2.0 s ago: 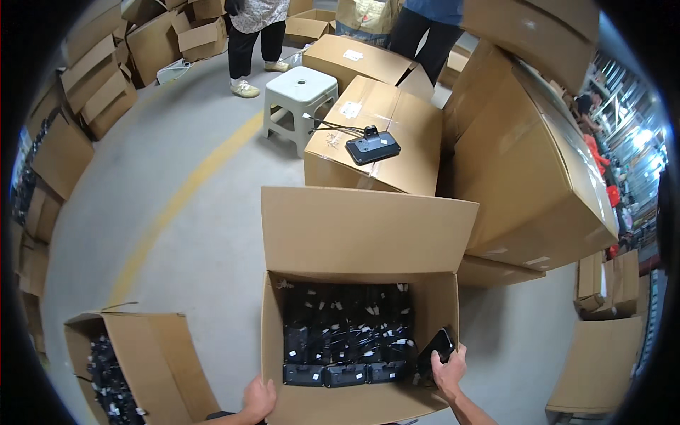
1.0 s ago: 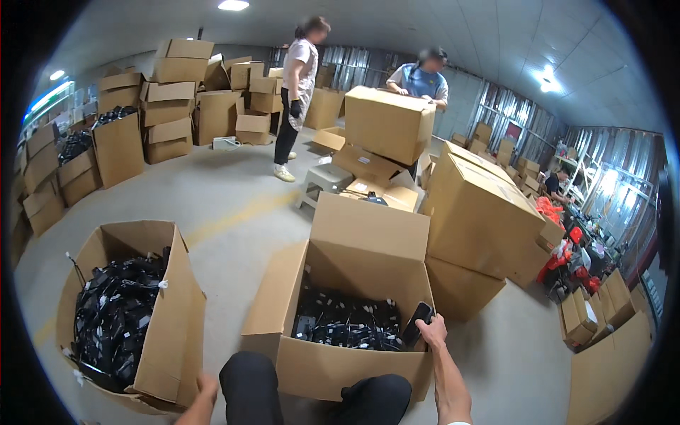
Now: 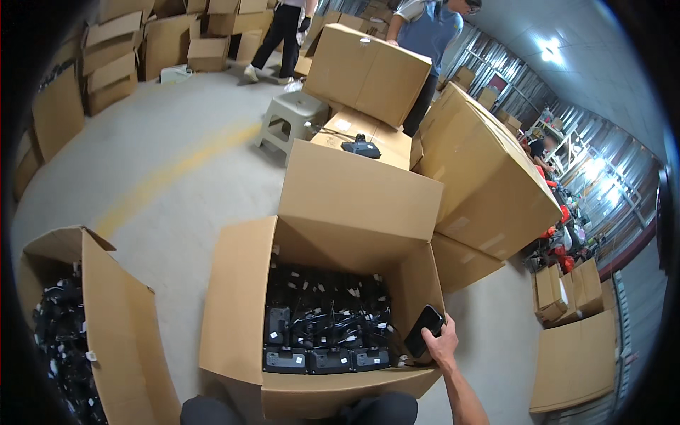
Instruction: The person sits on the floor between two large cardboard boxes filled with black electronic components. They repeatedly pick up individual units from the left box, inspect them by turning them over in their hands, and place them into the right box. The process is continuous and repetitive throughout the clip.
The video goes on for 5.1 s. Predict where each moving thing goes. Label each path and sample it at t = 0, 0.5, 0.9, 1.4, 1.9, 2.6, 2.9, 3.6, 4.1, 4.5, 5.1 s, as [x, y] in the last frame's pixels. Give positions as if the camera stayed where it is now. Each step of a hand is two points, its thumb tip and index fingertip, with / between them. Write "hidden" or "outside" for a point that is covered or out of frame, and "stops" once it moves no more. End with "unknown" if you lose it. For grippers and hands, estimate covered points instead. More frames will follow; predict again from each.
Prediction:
open cardboard packing box: [335, 297] [333, 288] [329, 281] [328, 282] [334, 278] [332, 283] [340, 286] stops
black display unit with cable: [423, 331] [419, 325] [415, 328] [423, 332] [434, 316] [440, 325] [395, 322] [395, 361] [388, 378] [362, 381] outside
black display unit with cable: hidden hidden hidden hidden hidden hidden hidden [365, 392] [358, 405] [342, 410] outside
left hand: [211, 405]/[212, 406] [182, 367]/[180, 365] [253, 329]/[248, 322] [249, 330]/[246, 329] [80, 359]/[78, 358] unknown
right hand: [423, 330]/[435, 320] [417, 325]/[426, 319] [419, 331]/[423, 328] [420, 330]/[418, 327] [439, 315]/[437, 313] [447, 325]/[446, 321] [408, 328]/[403, 325] [371, 415]/[363, 375] [393, 413]/[399, 369] [376, 408]/[373, 379] outside/[360, 410]

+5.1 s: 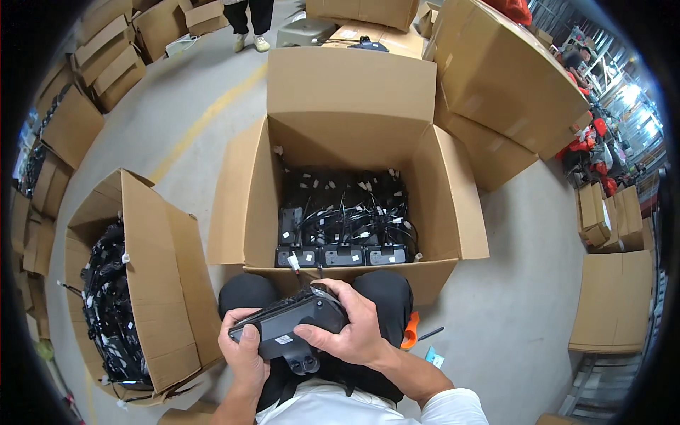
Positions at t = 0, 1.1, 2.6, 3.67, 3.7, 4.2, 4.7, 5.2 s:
black display unit with cable: [285, 302] [366, 130] hidden hidden hidden hidden hidden hidden
black display unit with cable: [289, 326] [354, 193] [398, 181] stops
black display unit with cable: hidden hidden [109, 238] [118, 232] [120, 228] [90, 207] [250, 203] [211, 194]
black display unit with cable: hidden hidden [130, 214] [130, 214] [130, 214] [137, 216] [143, 218] [73, 206]
left hand: [252, 326]/[256, 309] [377, 201]/[370, 191] [104, 253]/[96, 242] [110, 244]/[106, 233] [111, 242]/[107, 232] [85, 233]/[81, 221] [137, 192]/[134, 192] [85, 225]/[71, 215]
right hand: [297, 327]/[317, 282] [403, 304]/[383, 267] [364, 279]/[366, 264] [207, 307]/[203, 290] [216, 304]/[211, 287] [219, 235]/[220, 213] [266, 186]/[262, 183] [231, 214]/[238, 180]

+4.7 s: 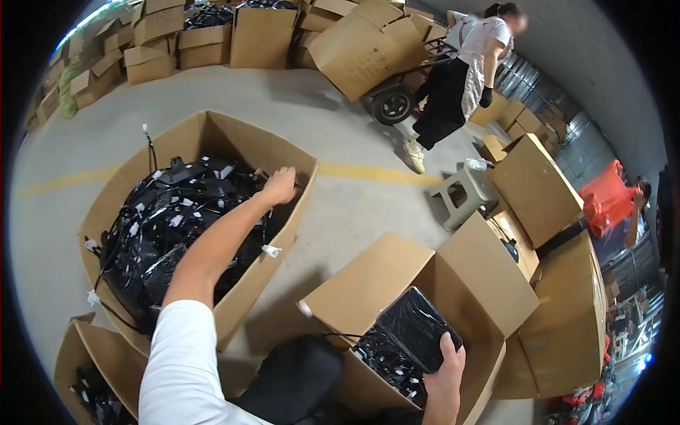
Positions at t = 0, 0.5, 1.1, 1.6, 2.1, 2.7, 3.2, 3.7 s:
black display unit with cable: [419, 329] [428, 319] [469, 385] [451, 386] [435, 378] [421, 412] [421, 414] [416, 410]
black display unit with cable: [283, 207] [327, 184] [446, 413] [438, 409] [424, 398] [430, 403] stops
left hand: [298, 183]/[293, 177] [304, 203]/[292, 165] [420, 410]/[420, 378] [414, 406]/[405, 378] [406, 400]/[404, 380] [412, 423]/[414, 394] outside/[421, 401] [410, 421]/[412, 392]
right hand: [445, 335]/[435, 326] [436, 346]/[444, 325] [456, 424]/[479, 395] [436, 417]/[456, 400] outside/[440, 410] [435, 424]/[439, 396] outside/[440, 393] [432, 422]/[432, 397]

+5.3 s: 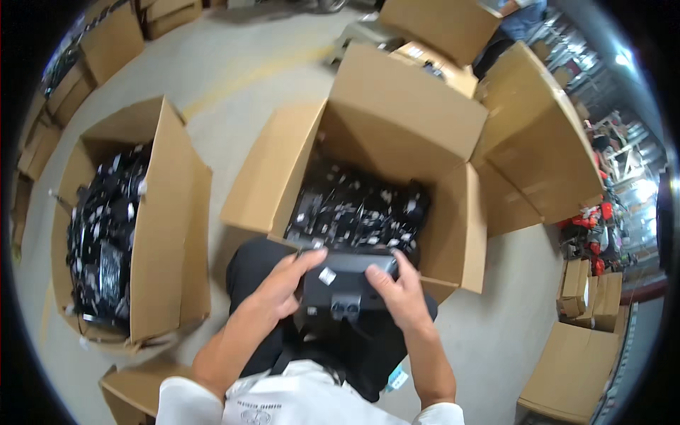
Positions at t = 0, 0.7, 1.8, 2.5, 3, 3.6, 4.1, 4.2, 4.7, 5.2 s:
black display unit with cable: [345, 255] [311, 182] [369, 210] [389, 221] [377, 222] [255, 149] [362, 237] [348, 253] [346, 252] [355, 175]
black display unit with cable: [348, 283] [435, 149] [460, 83] stops
black display unit with cable: hidden hidden hidden hidden [151, 179] [179, 144] [350, 275] [342, 281] [368, 279] [342, 201]
left hand: [322, 250]/[334, 253] [283, 170]/[286, 169] [352, 204]/[350, 195] [104, 186]/[101, 187] [151, 186]/[148, 178] [169, 199]/[158, 168] [310, 306]/[294, 240] [312, 309]/[294, 253] [324, 286]/[299, 254] [311, 236]/[290, 203]
right hand: [370, 268]/[376, 251] [473, 142]/[462, 142] [388, 221]/[382, 216] [412, 220]/[407, 212] [395, 220]/[392, 212] [271, 204]/[291, 150] [373, 257]/[401, 206] [354, 274]/[368, 238] [366, 280]/[386, 254] [356, 192]/[369, 179]

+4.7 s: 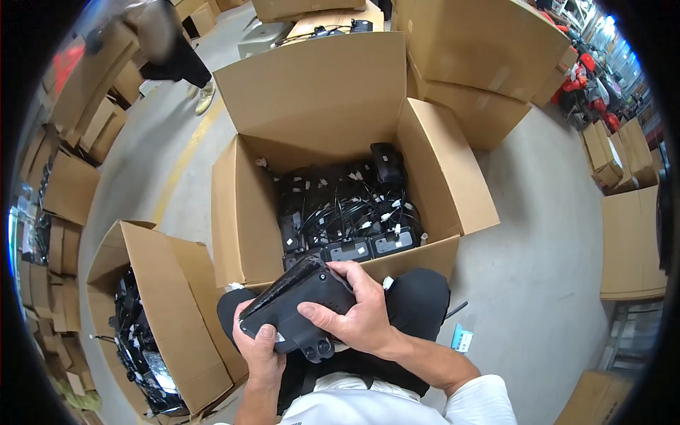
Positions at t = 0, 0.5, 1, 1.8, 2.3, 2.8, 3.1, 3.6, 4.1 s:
black display unit with cable: [282, 284] [262, 204] [222, 128] hidden hidden hidden hidden hidden hidden
black display unit with cable: [299, 308] [244, 250] [221, 170] [361, 171] [370, 165] [360, 169] stops
black display unit with cable: [159, 372] [159, 372] [159, 372] [159, 372] [159, 372] [171, 367] [173, 386] [125, 328] [165, 269]
left hand: [267, 328]/[259, 298] [243, 286]/[233, 257] [213, 202]/[224, 194] [368, 177]/[358, 180] [293, 174]/[289, 172] [187, 368]/[166, 355] [189, 382]/[174, 374] [101, 324]/[105, 308] [110, 332]/[102, 329]
right hand: [303, 307]/[325, 266] [249, 231]/[273, 201] [257, 214]/[250, 233] [374, 193]/[378, 175] [386, 182]/[373, 170] [347, 208]/[344, 202] [225, 292]/[211, 279] [138, 316]/[143, 296] [182, 243]/[185, 230]

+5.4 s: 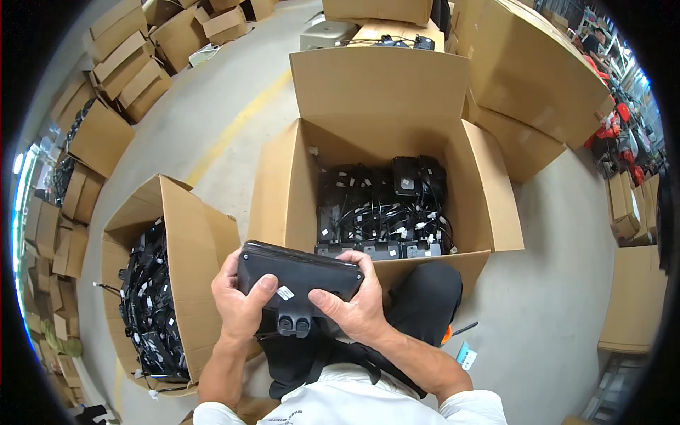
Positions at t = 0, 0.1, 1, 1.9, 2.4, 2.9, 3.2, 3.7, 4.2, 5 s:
black display unit with cable: [299, 280] [300, 277] [375, 168] hidden hidden hidden hidden hidden hidden hidden
black display unit with cable: hidden hidden hidden hidden [154, 340] [134, 315] [209, 285] [234, 251] [279, 278] [292, 264]
black display unit with cable: hidden hidden hidden hidden [115, 350] [115, 350] [115, 350] [108, 313] [181, 358] [263, 307]
left hand: [273, 276]/[258, 249] [272, 277]/[259, 243] [376, 169]/[375, 175] [319, 182]/[314, 175] [162, 336]/[149, 338] [123, 321]/[119, 305] [154, 287]/[150, 272] [151, 307]/[144, 297] [215, 345]/[231, 336] [266, 289]/[277, 279]
right hand: [310, 297]/[335, 259] [311, 294]/[339, 250] [406, 185]/[404, 173] [390, 197]/[383, 174] [389, 206]/[381, 185] [209, 300]/[206, 260] [211, 296]/[214, 263] [244, 254]/[248, 227] [249, 259]/[258, 274] [316, 281]/[336, 238]

